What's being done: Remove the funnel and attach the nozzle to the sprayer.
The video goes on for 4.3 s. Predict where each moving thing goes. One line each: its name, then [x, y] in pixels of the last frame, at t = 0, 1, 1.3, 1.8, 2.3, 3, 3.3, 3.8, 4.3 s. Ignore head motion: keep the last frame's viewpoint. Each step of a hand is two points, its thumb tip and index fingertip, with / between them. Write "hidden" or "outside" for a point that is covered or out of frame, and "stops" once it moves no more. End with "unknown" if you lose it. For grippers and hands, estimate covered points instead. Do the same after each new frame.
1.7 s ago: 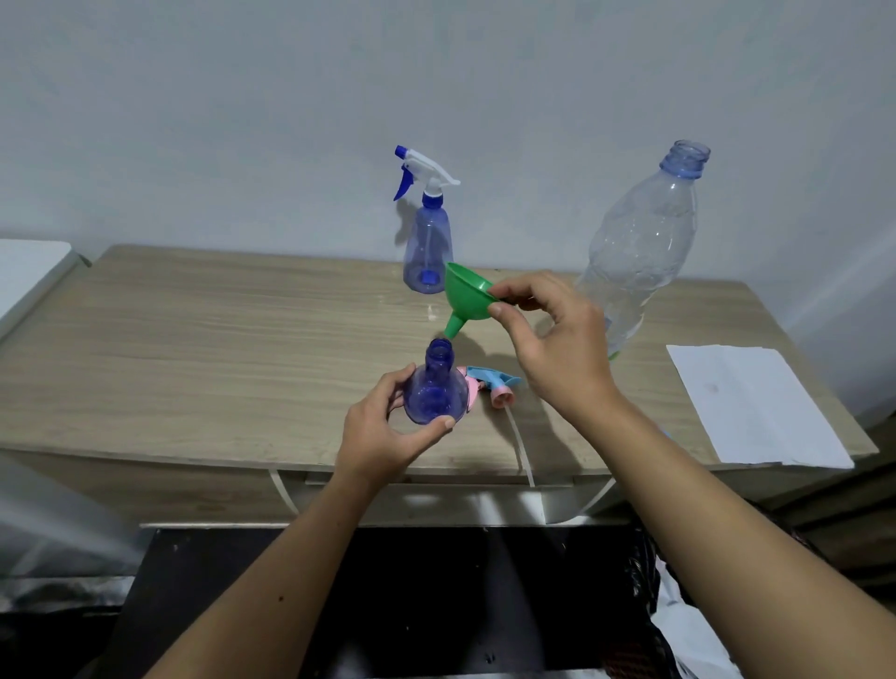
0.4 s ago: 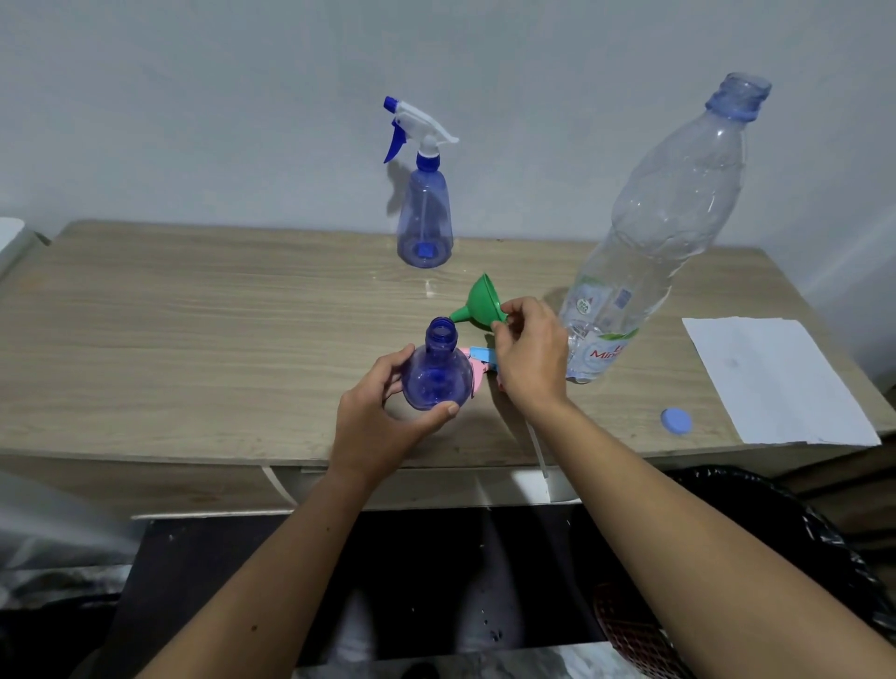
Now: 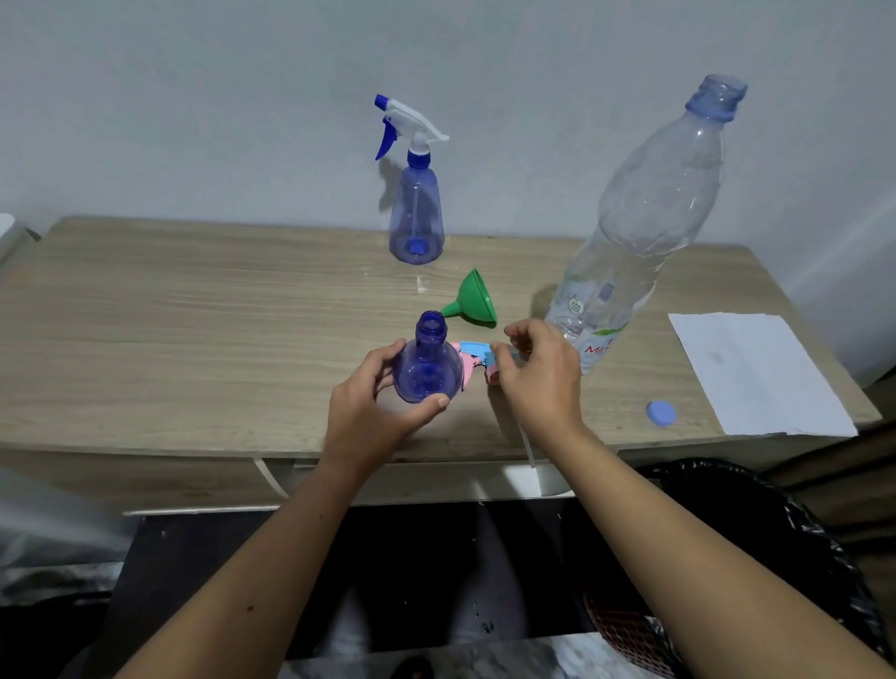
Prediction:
light blue and pink spray nozzle: [477, 354] [479, 252] [464, 173] [440, 198] [431, 293] [426, 286] [428, 301] [426, 292] [434, 290]
right hand: [499, 344]/[508, 333] [488, 281]/[495, 262] [473, 226]/[482, 210] [444, 245]/[457, 226] [435, 325]/[434, 311] [434, 319]/[436, 304] [434, 331]/[434, 318] [426, 334]/[440, 302] [425, 331]/[438, 308]

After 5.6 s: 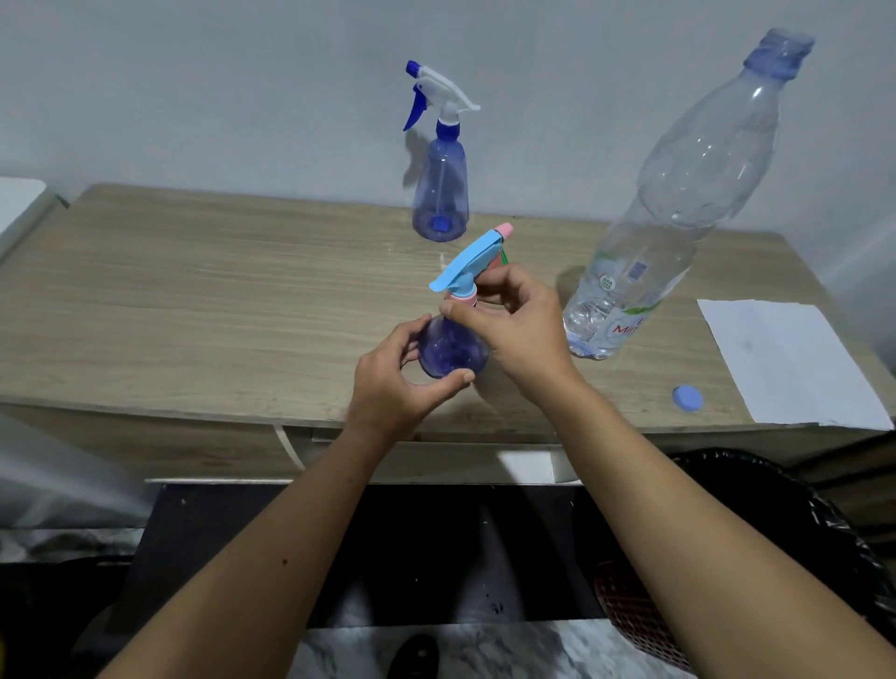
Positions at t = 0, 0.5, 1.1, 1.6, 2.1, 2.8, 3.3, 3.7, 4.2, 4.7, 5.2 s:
light blue and pink spray nozzle: [469, 262] [472, 261] [474, 261] [462, 262] [415, 275] [400, 297] [395, 302] [406, 287] [403, 296] [410, 294] [434, 252]
round purple spray bottle: [452, 347] [449, 345] [444, 345] [440, 342] [424, 399] [423, 413] [429, 415] [430, 403] [448, 405] [449, 406] [439, 360]
left hand: [469, 374]/[430, 320] [469, 373]/[427, 322] [463, 375]/[430, 321] [447, 367]/[414, 321] [349, 361]/[322, 317] [346, 358]/[313, 307] stops
right hand: [450, 312]/[469, 292] [450, 303]/[470, 286] [434, 294]/[502, 251] [441, 296]/[474, 253] [402, 318]/[414, 283] [394, 320]/[395, 317] [391, 321]/[390, 326] [401, 312]/[400, 316] [403, 318]/[403, 321] [411, 322]/[410, 322] [417, 296]/[437, 260]

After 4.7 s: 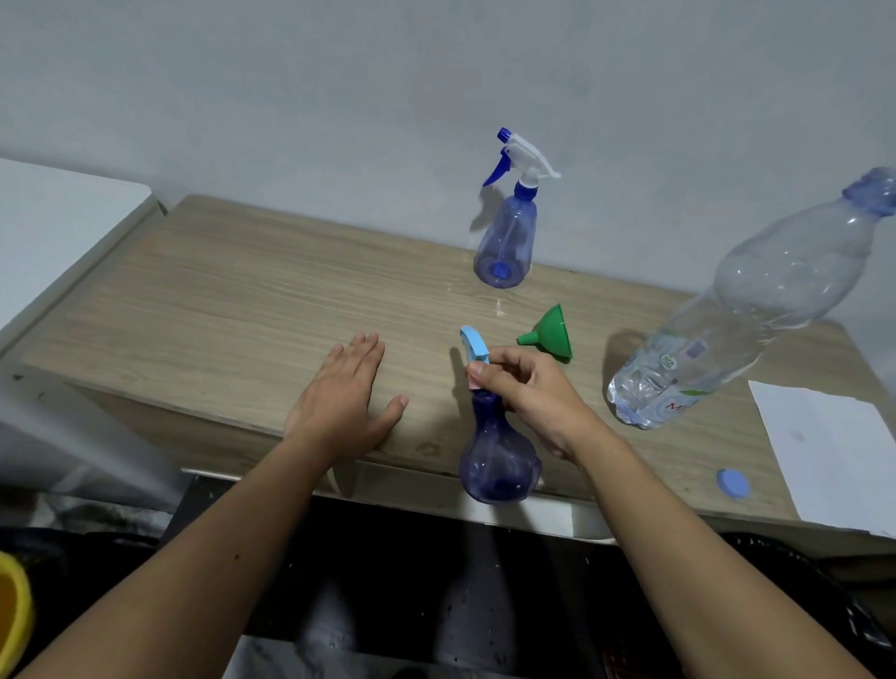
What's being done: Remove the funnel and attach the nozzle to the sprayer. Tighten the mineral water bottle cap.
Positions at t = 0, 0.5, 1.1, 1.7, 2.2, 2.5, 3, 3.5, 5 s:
light blue and pink spray nozzle: [475, 344] [512, 314] [512, 304] [513, 315] [507, 273] [467, 207] [431, 171] [425, 169] [433, 176]
round purple spray bottle: [498, 459] [498, 416] [487, 381] [480, 387] [472, 357] [448, 301] [427, 252] [424, 243] [434, 245]
left hand: [402, 396]/[376, 340] [405, 394]/[379, 339] [499, 413]/[467, 352] [499, 419]/[470, 350] [486, 388]/[456, 322] [454, 335]/[426, 279] [438, 283]/[409, 236] [440, 270]/[408, 226] [667, 313]/[626, 252]
right hand: [473, 372]/[470, 371] [489, 355]/[507, 319] [475, 334]/[516, 300] [484, 360]/[534, 324] [480, 318]/[506, 304] [458, 261]/[474, 246] [439, 213]/[442, 201] [436, 208]/[438, 193] [607, 435]/[605, 420]

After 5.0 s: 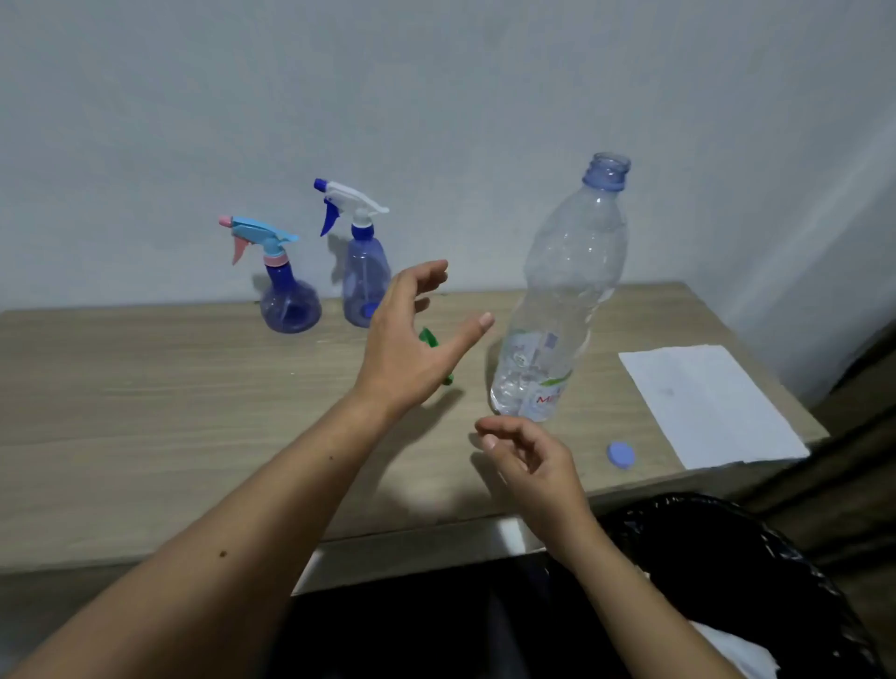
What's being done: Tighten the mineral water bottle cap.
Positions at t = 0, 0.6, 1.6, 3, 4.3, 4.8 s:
large clear mineral water bottle: [561, 294] [561, 293] [561, 305] [559, 317] [555, 314] [561, 321]
blue bottle cap: [620, 454] [621, 452] [633, 149] [606, 182] [601, 184] [610, 200]
left hand: [488, 317]/[445, 268] [590, 317]/[530, 247] [588, 319]/[533, 256] [583, 333]/[534, 283] [583, 333]/[530, 283] [561, 381]/[498, 285]
right hand: [487, 446]/[482, 432] [604, 449]/[627, 426] [638, 165]/[641, 129] [584, 179]/[607, 177] [598, 188]/[597, 178] [605, 235]/[629, 221]

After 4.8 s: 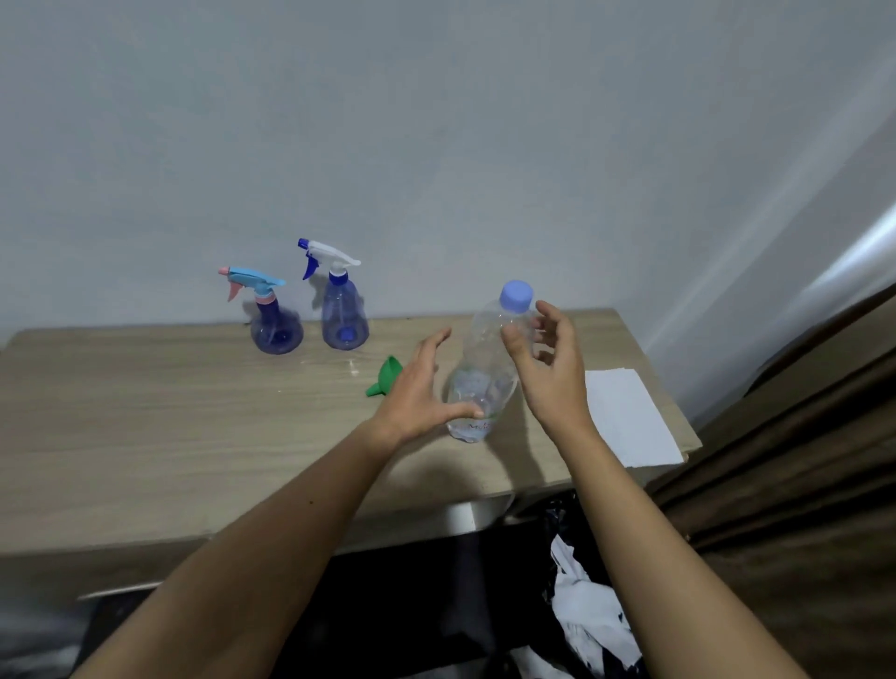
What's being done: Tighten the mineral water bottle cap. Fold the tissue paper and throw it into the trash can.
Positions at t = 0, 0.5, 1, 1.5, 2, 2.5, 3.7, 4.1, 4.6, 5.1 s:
green plastic funnel: [388, 377] [392, 381] [390, 377] [398, 336] [403, 324] stops
large clear mineral water bottle: [490, 367] [488, 353] [489, 346] [485, 282] [464, 254] [459, 249] [455, 263] stops
blue bottle cap: [517, 295] [512, 278] [514, 273] [506, 201] [482, 181] [473, 178] hidden hidden hidden [468, 191]
white tissue sheet: [630, 417] [630, 417] [630, 417] [630, 417] [630, 417] [630, 417] [630, 417] [630, 417] [622, 408] [534, 414]
left hand: [485, 414]/[446, 334] [411, 410]/[378, 352] [402, 401]/[382, 364] [412, 355]/[391, 325] [406, 342]/[391, 306] [408, 343]/[390, 315] [530, 397]/[534, 382] [567, 407]/[570, 404] [576, 385]/[573, 386] [505, 371]/[502, 373]
right hand: [506, 328]/[534, 304] [457, 414]/[502, 370] [454, 408]/[488, 376] [455, 345]/[485, 319] [438, 309]/[467, 281] [438, 306]/[466, 283] [566, 425]/[585, 411] [587, 463]/[596, 459] [630, 438]/[629, 439] [587, 400]/[580, 397]

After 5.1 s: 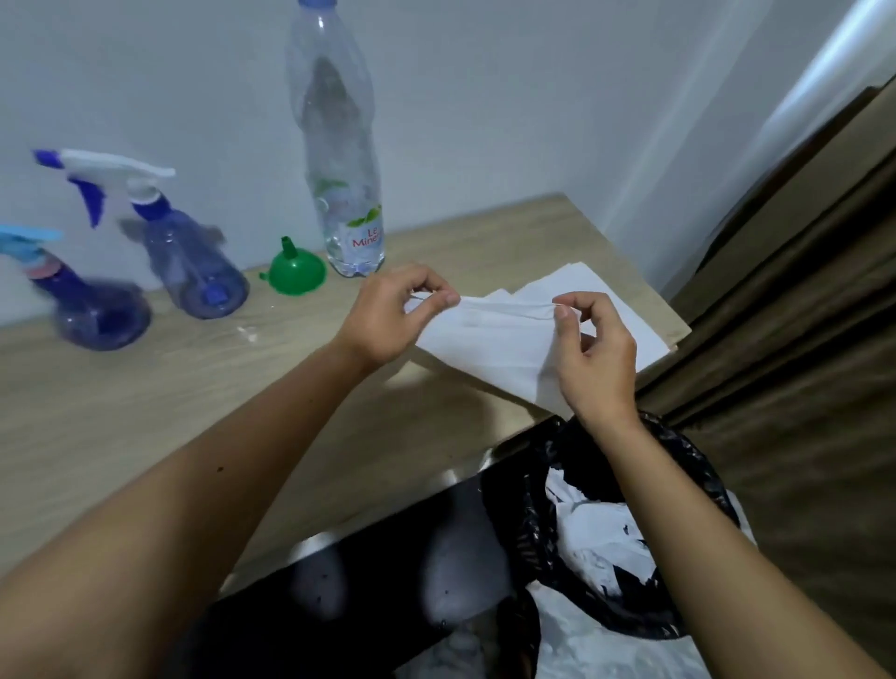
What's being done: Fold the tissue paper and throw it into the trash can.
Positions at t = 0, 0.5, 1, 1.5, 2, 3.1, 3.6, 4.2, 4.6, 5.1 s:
white tissue sheet: [497, 343] [343, 415] [346, 433] [352, 418] [312, 409] [48, 473] [138, 401] [325, 358] [396, 366] [438, 404]
left hand: [448, 295]/[445, 300] [268, 375]/[265, 381] [269, 419]/[261, 388] [331, 454]/[321, 386] [296, 448]/[280, 378] [16, 525]/outside [121, 441]/[98, 376] [317, 390]/[299, 334] [394, 401]/[371, 344] [432, 421]/[429, 392]
right hand: [565, 310]/[556, 307] [389, 343]/[380, 343] [372, 371]/[365, 369] [348, 451]/[359, 388] [313, 442]/[322, 379] [45, 499]/[54, 427] [140, 419]/[143, 365] [335, 378]/[336, 332] [413, 388]/[409, 344] [467, 426]/[453, 390]

